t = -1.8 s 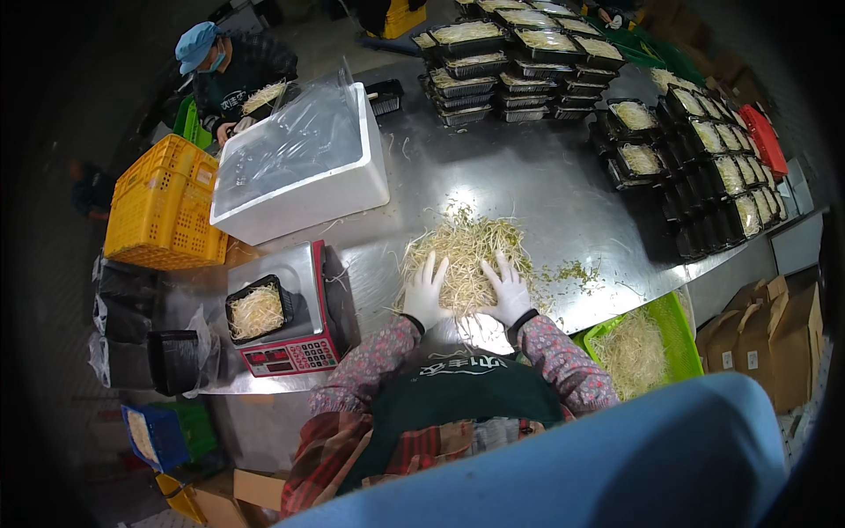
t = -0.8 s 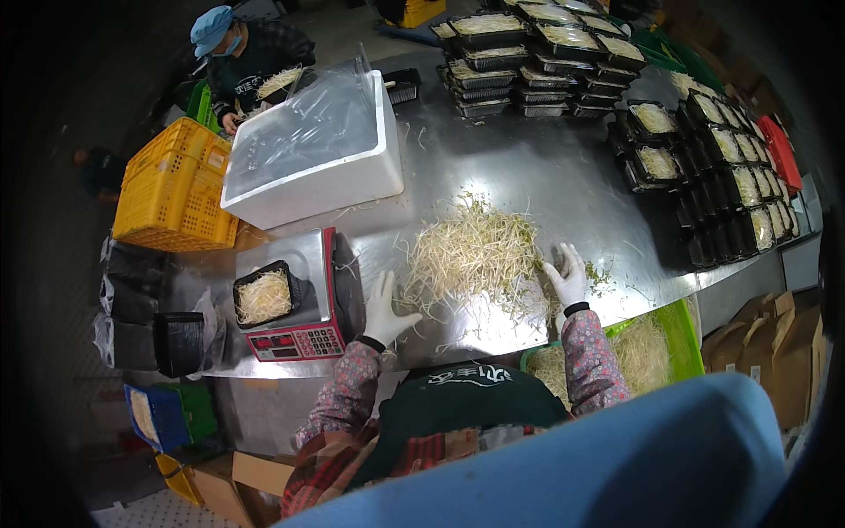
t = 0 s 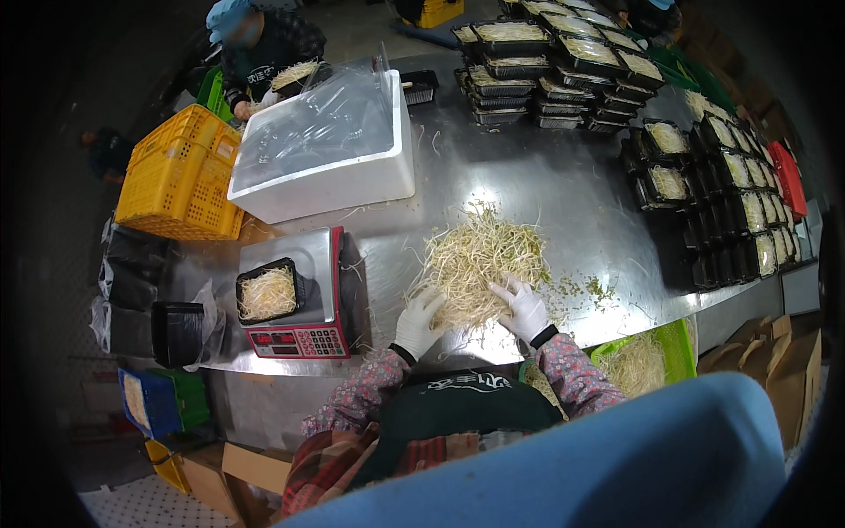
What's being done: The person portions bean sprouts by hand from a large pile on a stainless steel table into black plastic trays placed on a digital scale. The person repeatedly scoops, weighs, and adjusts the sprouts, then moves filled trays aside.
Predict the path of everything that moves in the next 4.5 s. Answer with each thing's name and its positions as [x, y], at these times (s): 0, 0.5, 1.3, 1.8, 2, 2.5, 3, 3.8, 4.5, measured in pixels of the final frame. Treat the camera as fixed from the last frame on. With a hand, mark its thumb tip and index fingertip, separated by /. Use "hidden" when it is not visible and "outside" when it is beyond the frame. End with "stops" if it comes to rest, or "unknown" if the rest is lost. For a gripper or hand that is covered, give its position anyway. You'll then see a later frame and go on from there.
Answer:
pile of bean sprouts with green leafy bits: [481, 267] [474, 269] [480, 271] [483, 271] [480, 269] [486, 262] [485, 262] [506, 256] [488, 265]
left hand: [445, 322]/[446, 293] [423, 307]/[424, 285] [442, 329]/[446, 304] [423, 355]/[399, 308] [424, 354]/[395, 309] [451, 309]/[428, 254] [473, 304]/[477, 278] [483, 237]/[488, 215] [420, 353]/[402, 308]
right hand: [499, 310]/[491, 288] [493, 273]/[476, 242] [488, 298]/[491, 272] [462, 322]/[459, 285] [487, 309]/[485, 286] [603, 365]/[638, 332] [513, 294]/[515, 233] [535, 236]/[532, 222] [550, 327]/[572, 290]

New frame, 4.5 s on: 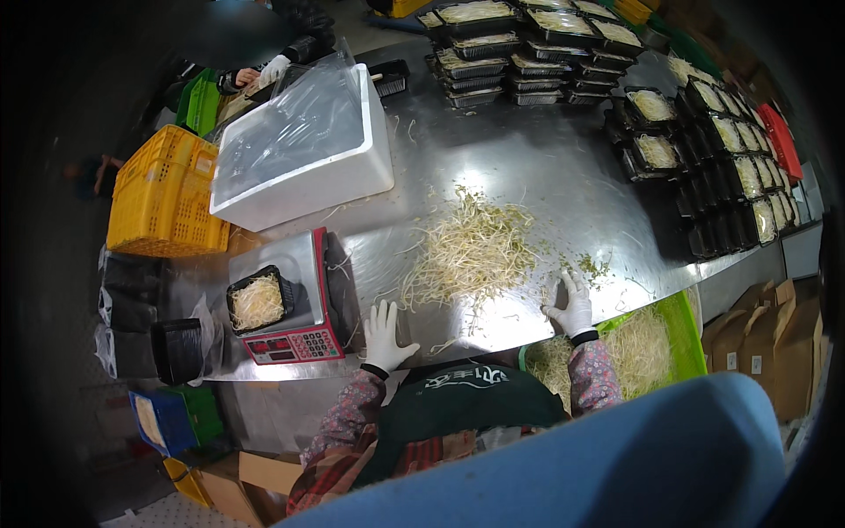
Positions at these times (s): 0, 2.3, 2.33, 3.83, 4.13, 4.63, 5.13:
pile of bean sprouts with green leafy bits: [471, 251] [471, 251] [471, 251] [471, 251] [478, 244] [569, 361] hidden
left hand: [416, 345]/[393, 302] [410, 289]/[409, 284] [414, 289]/[413, 284] [421, 343]/[376, 298] [472, 298]/[440, 240] [539, 395]/[562, 355] [449, 218]/[420, 185]
right hand: [545, 309]/[565, 270] [631, 314]/[637, 306] [634, 327]/[641, 317] [599, 339]/[620, 315] [494, 243]/[524, 206] [566, 354]/[570, 338] [629, 304]/[654, 297]

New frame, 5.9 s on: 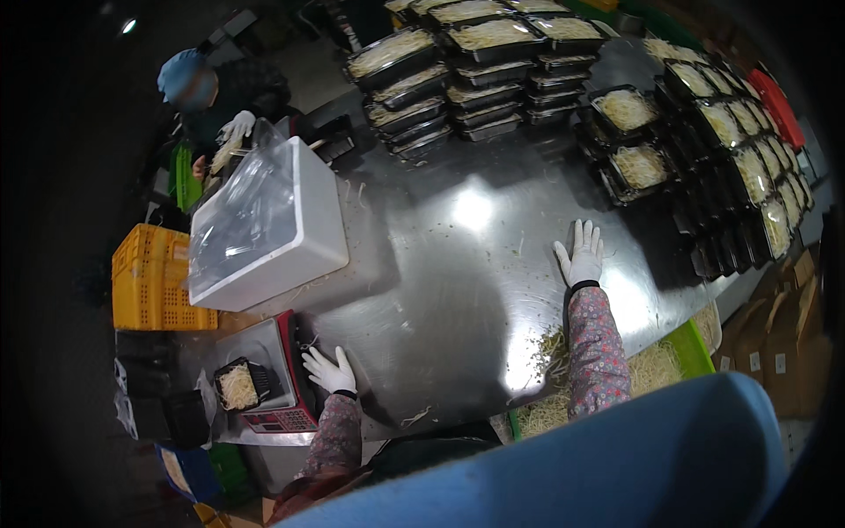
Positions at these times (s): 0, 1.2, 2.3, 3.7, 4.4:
lime green plastic basket: [657, 367] [657, 367] [657, 367] [621, 459] [616, 455]
bunch of pale bean sprouts: hidden [641, 391] [641, 391] [608, 438] [606, 438]
left hand: [345, 344]/[316, 342] [572, 432]/[591, 407] [542, 400]/[529, 375] [540, 406]/[540, 400] [539, 406]/[537, 401]
right hand: [558, 247]/[580, 223] [510, 490]/[519, 486] [605, 493]/[615, 502] [594, 433]/[599, 428] [584, 441]/[585, 444]

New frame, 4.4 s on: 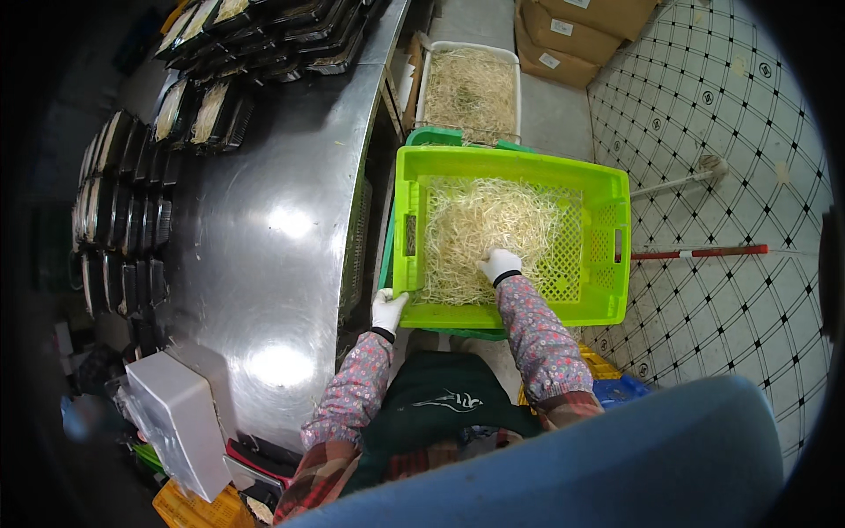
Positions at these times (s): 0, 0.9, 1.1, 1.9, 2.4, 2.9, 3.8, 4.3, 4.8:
lime green plastic basket: [510, 238] [492, 256] stops
bunch of pale bean sprouts: [488, 238] [461, 260] [456, 258] [499, 263] [502, 258] [530, 253] [492, 258] stops
left hand: [404, 293]/[398, 293] [422, 308]/[399, 289] [419, 265]/[404, 268] [450, 294]/[424, 280] [513, 264]/[489, 265] [521, 260]/[498, 248] [427, 295]/[404, 288] [416, 299]/[402, 302] [431, 292]/[415, 302]
right hand: [478, 262]/[486, 261] [499, 227]/[522, 217] [470, 244]/[495, 232] [559, 269]/[574, 258] [525, 262]/[544, 259] [550, 253]/[557, 243] [471, 315]/[474, 287] [486, 252]/[503, 222] [476, 288]/[490, 246]

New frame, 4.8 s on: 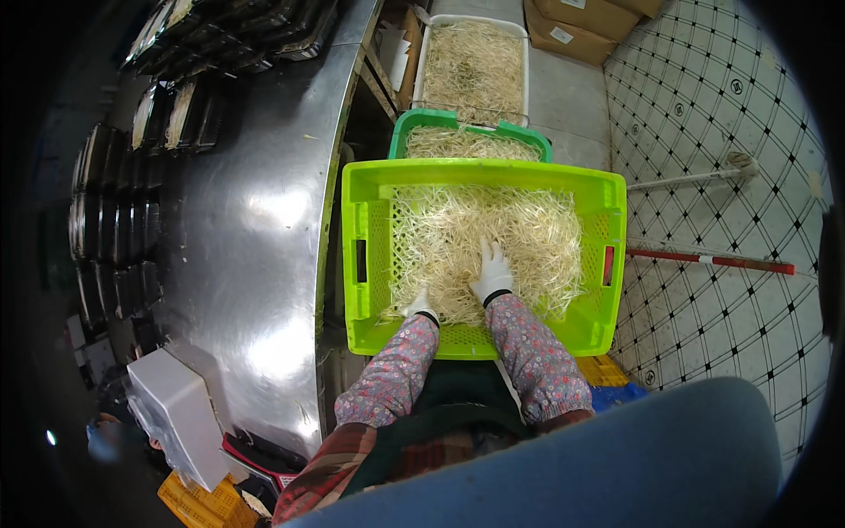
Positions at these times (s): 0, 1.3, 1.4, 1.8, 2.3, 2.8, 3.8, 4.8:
lime green plastic basket: [483, 256] [523, 282] [498, 272] [488, 271] [516, 272] [548, 284] [515, 272] [541, 287]
bunch of pale bean sprouts: [483, 251] [545, 283] [506, 272] [503, 274] [509, 277] [523, 284] [520, 266] [520, 283]
left hand: [426, 286]/[410, 295] [382, 256]/[384, 266] [362, 249]/[366, 261] [351, 246]/[354, 255] [377, 253]/[380, 264] [409, 252]/[406, 257] [361, 250]/[372, 266] [402, 256]/[400, 271]
right hand: [472, 286]/[488, 241] [646, 307]/[642, 315] [634, 302]/[630, 309] [626, 302]/[620, 309] [650, 291]/[644, 300] [655, 304]/[645, 313] [664, 301]/[642, 315] [671, 300]/[646, 310]

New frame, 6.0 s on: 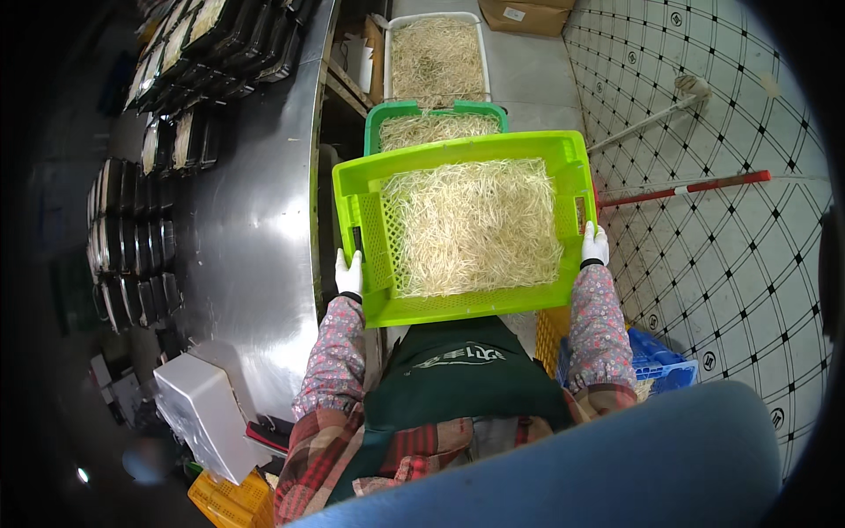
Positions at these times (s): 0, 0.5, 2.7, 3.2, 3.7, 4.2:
lime green plastic basket: [465, 227] [296, 354] stops
bunch of pale bean sprouts: [475, 227] [474, 229] [269, 307] [272, 350] [267, 288] [256, 296]
left hand: [358, 252]/[341, 246] [418, 273]/[403, 269] [270, 332]/[272, 313] [299, 401]/[299, 394] [308, 391]/[306, 385] [283, 359]/[280, 350]
right hand: [588, 223]/[593, 226] [487, 259]/[500, 247] [269, 293]/[265, 276] [276, 353]/[253, 334] [272, 291]/[245, 267] [235, 279]/[223, 258]

